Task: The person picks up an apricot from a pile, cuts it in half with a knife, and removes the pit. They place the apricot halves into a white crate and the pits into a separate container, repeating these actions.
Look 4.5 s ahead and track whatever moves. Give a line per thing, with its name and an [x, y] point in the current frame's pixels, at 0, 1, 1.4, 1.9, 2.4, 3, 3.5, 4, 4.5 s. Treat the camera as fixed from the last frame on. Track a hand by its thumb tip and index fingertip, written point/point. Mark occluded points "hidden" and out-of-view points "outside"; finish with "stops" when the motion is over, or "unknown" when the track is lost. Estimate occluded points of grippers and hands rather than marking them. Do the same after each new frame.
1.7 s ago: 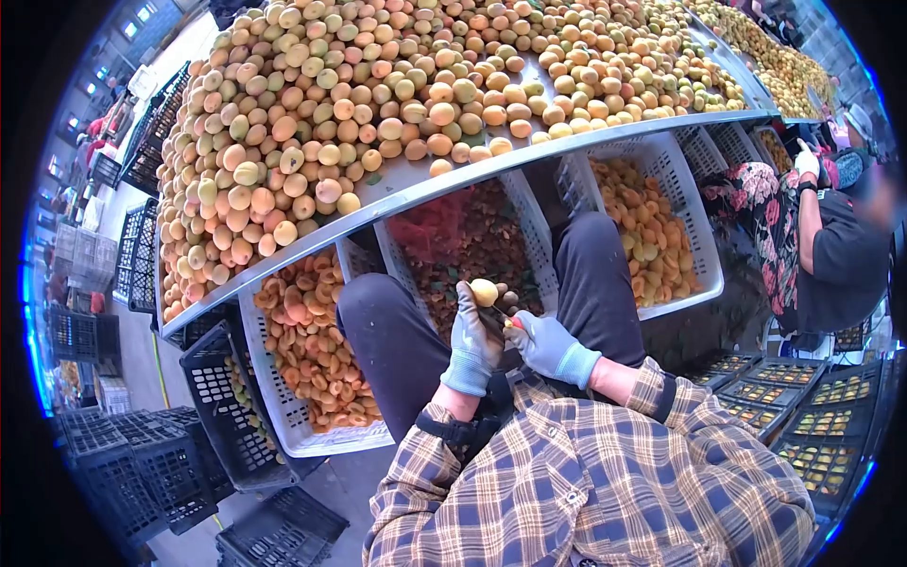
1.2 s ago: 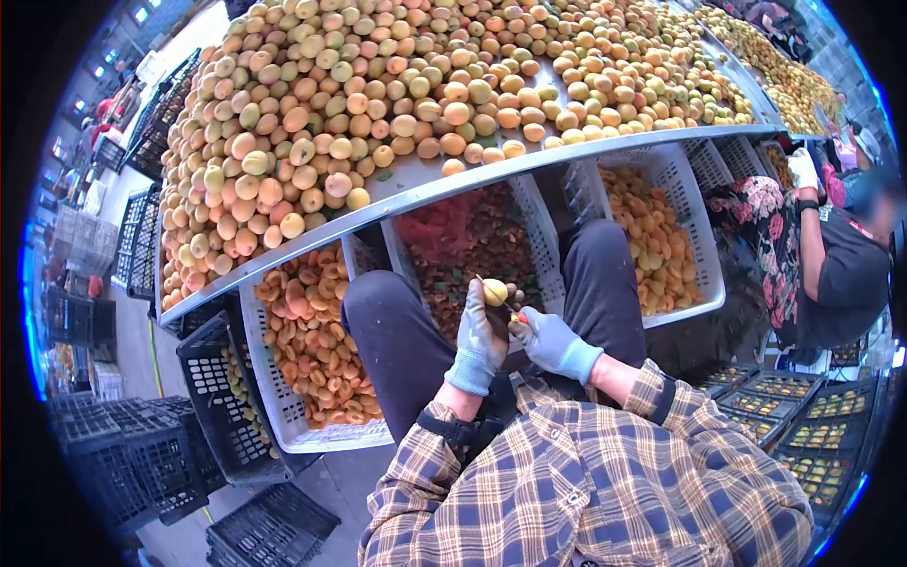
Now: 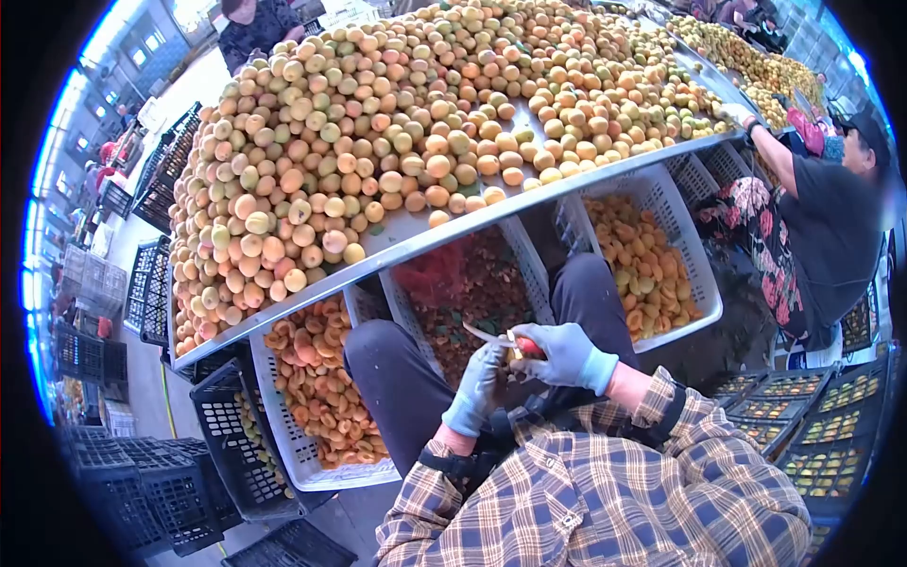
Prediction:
red-handled curved knife: [507, 342] [486, 336] [533, 300] [562, 290] [562, 314] [551, 309] [540, 313] [540, 342] [553, 289]
pale yellow-green apricot: [512, 350] [489, 345] [473, 337] [514, 360] [527, 376] [527, 377] [528, 377] [524, 377] [526, 367]
left hand: [501, 341]/[516, 340] [474, 334]/[501, 336] [455, 330]/[486, 323] [497, 335]/[528, 338] [514, 342]/[541, 361] [519, 353]/[539, 362] [527, 365]/[536, 365] [529, 347]/[541, 354] [517, 344]/[533, 360]
right hand: [518, 365]/[516, 333] [490, 350]/[489, 333] [526, 307]/[509, 309] [546, 312]/[529, 306] [531, 321]/[526, 335] [526, 318]/[523, 336] [516, 323]/[519, 337] [514, 344]/[516, 345] [543, 288]/[537, 308]

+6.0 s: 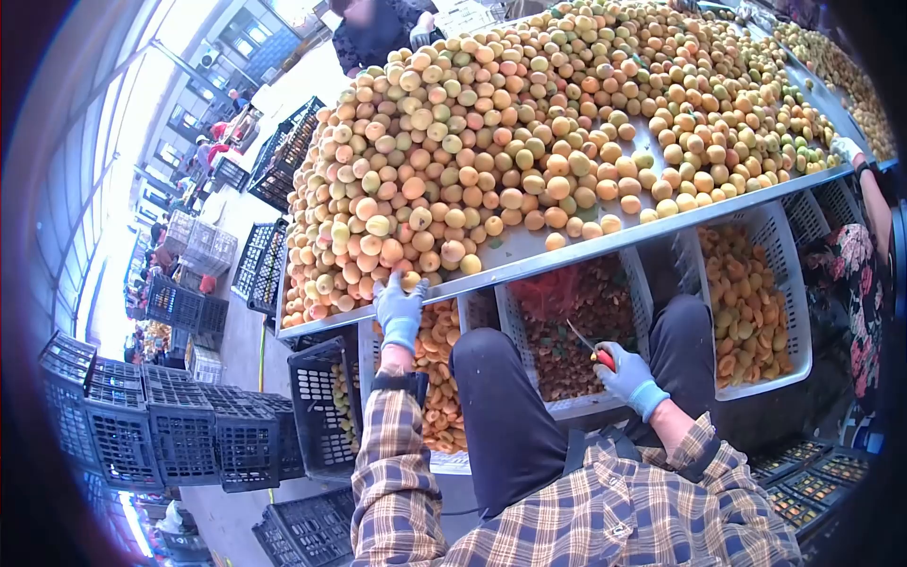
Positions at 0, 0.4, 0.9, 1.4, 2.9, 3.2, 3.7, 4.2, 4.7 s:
yellow apricot: [411, 281] [418, 272] [482, 247] [494, 245] [585, 357] [582, 357] [591, 356] [598, 355] [590, 352]
left hand: [423, 283]/[402, 271] [431, 278]/[408, 262] [448, 231]/[471, 230] [485, 235]/[490, 236] [586, 356]/[591, 345] [570, 348]/[591, 352] [575, 350]/[601, 350] [584, 349]/[601, 346] [576, 344]/[596, 349]
right hand: [596, 367]/[600, 347] [591, 374]/[594, 354] [595, 368]/[602, 351] [595, 366]/[602, 351] [595, 382]/[596, 385] stops

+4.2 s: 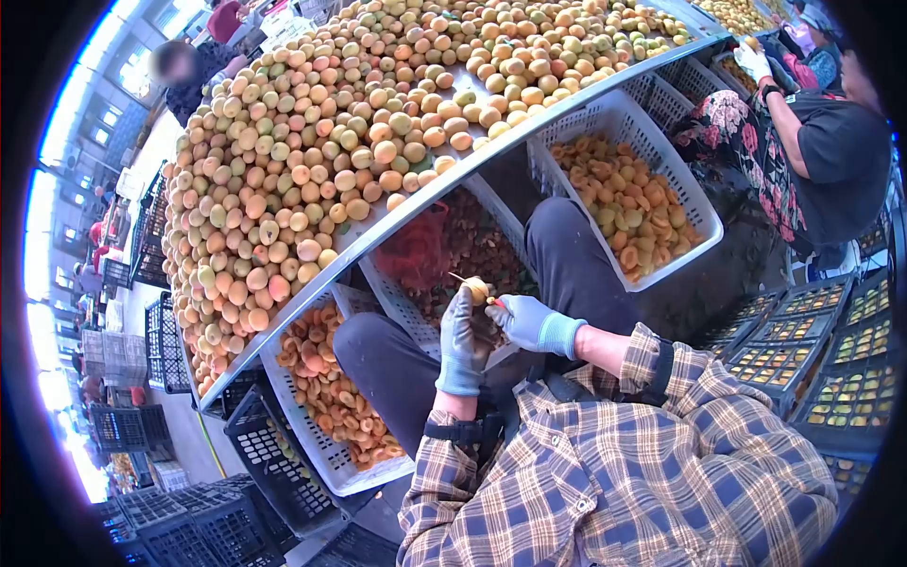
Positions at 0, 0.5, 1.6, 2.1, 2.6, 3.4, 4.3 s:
red-handled curved knife: [486, 298] [481, 301] [487, 303] [483, 298] [496, 254] [527, 250] [535, 221]
yellow apricot: [473, 291] [463, 291] [474, 296] [489, 308] [474, 296] [506, 325] [509, 324]
left hand: [457, 291]/[475, 282] [446, 289]/[471, 286] [452, 291]/[481, 288] [471, 301]/[503, 299] [445, 302]/[476, 294] [477, 304]/[507, 291] [479, 304]/[506, 303]
right hand: [487, 308]/[497, 317] [482, 312]/[492, 319] [487, 315]/[494, 316] [494, 326]/[490, 292] [488, 268]/[477, 277] [496, 256]/[484, 263] [514, 222]/[507, 243]

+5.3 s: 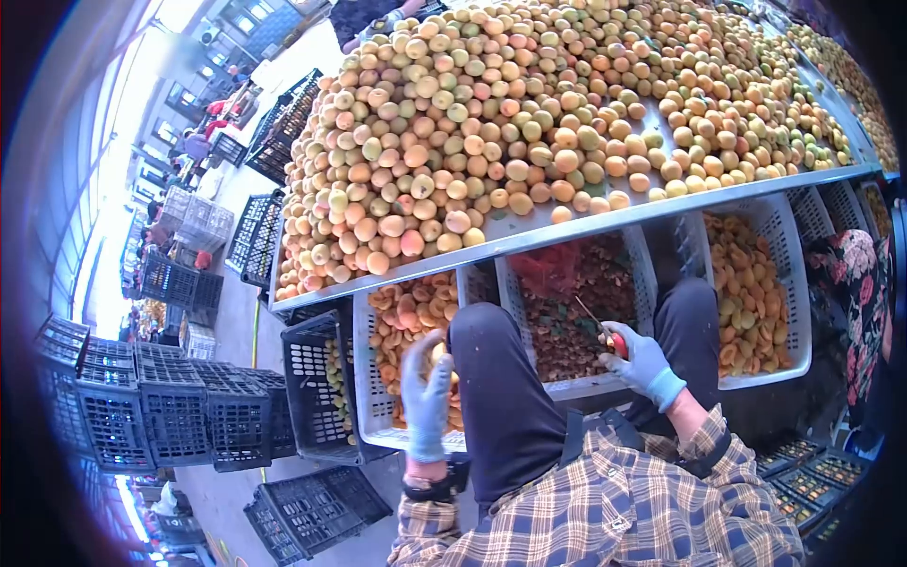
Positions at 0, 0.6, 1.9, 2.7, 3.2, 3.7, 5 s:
red-handled curved knife: [605, 333] [604, 329] [627, 349] [612, 362] [614, 363] [609, 363] [613, 344]
yellow-orange apricot: [377, 262] [410, 273] [613, 334] [598, 334] [604, 342] [594, 339] [610, 350]
left hand: [446, 356]/[437, 340] [402, 279]/[399, 264] [609, 340]/[616, 321] [581, 324]/[609, 330] [584, 325]/[615, 336] [575, 321]/[604, 331] [590, 335]/[617, 342]
right hand: [603, 356]/[605, 331] [603, 343]/[594, 343] [626, 359]/[628, 362] [610, 373]/[614, 371] [611, 374]/[616, 374] [607, 377]/[615, 374] [606, 356]/[616, 340]

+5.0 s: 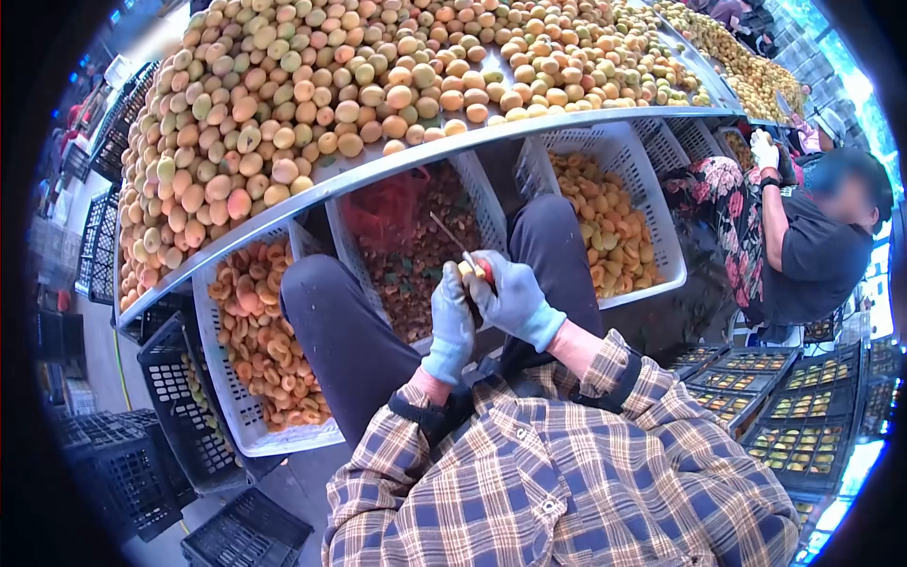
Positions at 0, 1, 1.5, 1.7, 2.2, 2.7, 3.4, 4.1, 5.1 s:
red-handled curved knife: [472, 262] [535, 223] [550, 200] [559, 211] [556, 218] [528, 243] [453, 270] [454, 271] [501, 244]
yellow-orange apricot: [469, 272] [445, 267] [488, 294] [500, 306] [499, 317] [471, 289] hidden hidden hidden
red-blushed orange apricot: [240, 203] [240, 203] [240, 203] [240, 203] [240, 203] [240, 203] [240, 203] [236, 200] [471, 270]
left hand: [443, 263]/[475, 267] [423, 256]/[449, 244] [466, 263]/[497, 264] [481, 268]/[512, 286] [489, 278]/[513, 298] [448, 259]/[478, 262] [235, 310]/[227, 297] [247, 210]/[223, 182] [478, 296]/[467, 248]
right hand: [467, 276]/[474, 258] [523, 232]/[505, 238] [522, 219]/[502, 211] [521, 217]/[503, 219] [529, 222]/[513, 242] [495, 255]/[488, 243] [463, 284]/[463, 266] [462, 289]/[462, 273] [487, 269]/[478, 258]

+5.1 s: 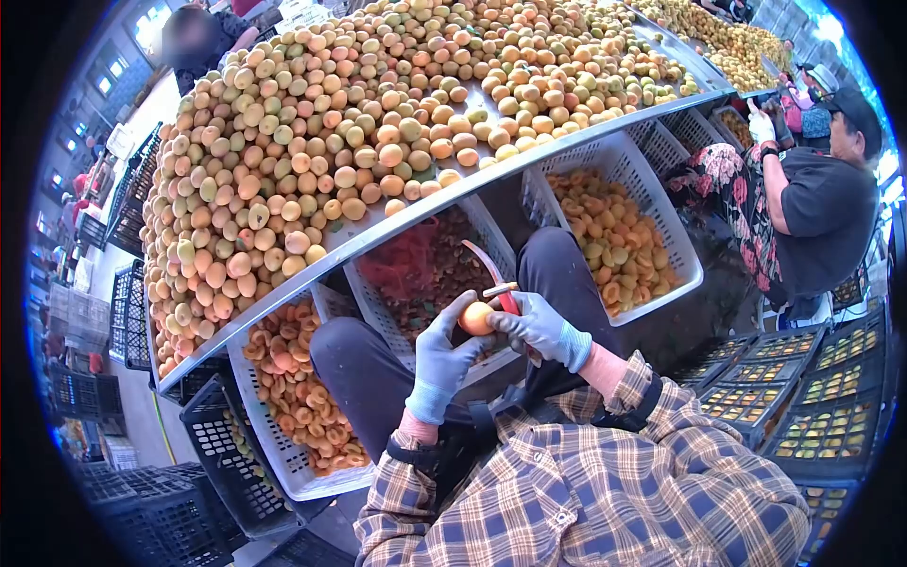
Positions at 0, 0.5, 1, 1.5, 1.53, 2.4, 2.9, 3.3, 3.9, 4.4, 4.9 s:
red-handled curved knife: [502, 289] [493, 296] [509, 291] [504, 300] [504, 300] [498, 314] [493, 317] [513, 322] [503, 334] [495, 326] [488, 316]
red-blushed orange apricot: [478, 318] [483, 323] [460, 310] [481, 323] [481, 323] [473, 318] [478, 320] [466, 311] [473, 318] [480, 315] [468, 306]
left hand: [488, 340]/[471, 297] [484, 343]/[476, 299] [474, 325]/[454, 290] [495, 344]/[476, 299] [494, 345]/[477, 299] [488, 331]/[472, 298] [481, 326]/[475, 301] [459, 318]/[462, 294] [470, 328]/[471, 299] [470, 314]/[497, 311] [453, 306]/[476, 295]
right hand: [490, 316]/[483, 305] [493, 331]/[481, 318] [503, 310]/[498, 306] [492, 323]/[486, 313] [493, 325]/[486, 315] [497, 329]/[493, 301] [504, 325]/[497, 313] [510, 339]/[506, 342] [503, 350]/[507, 354] [494, 339]/[495, 343] [486, 333]/[489, 332]

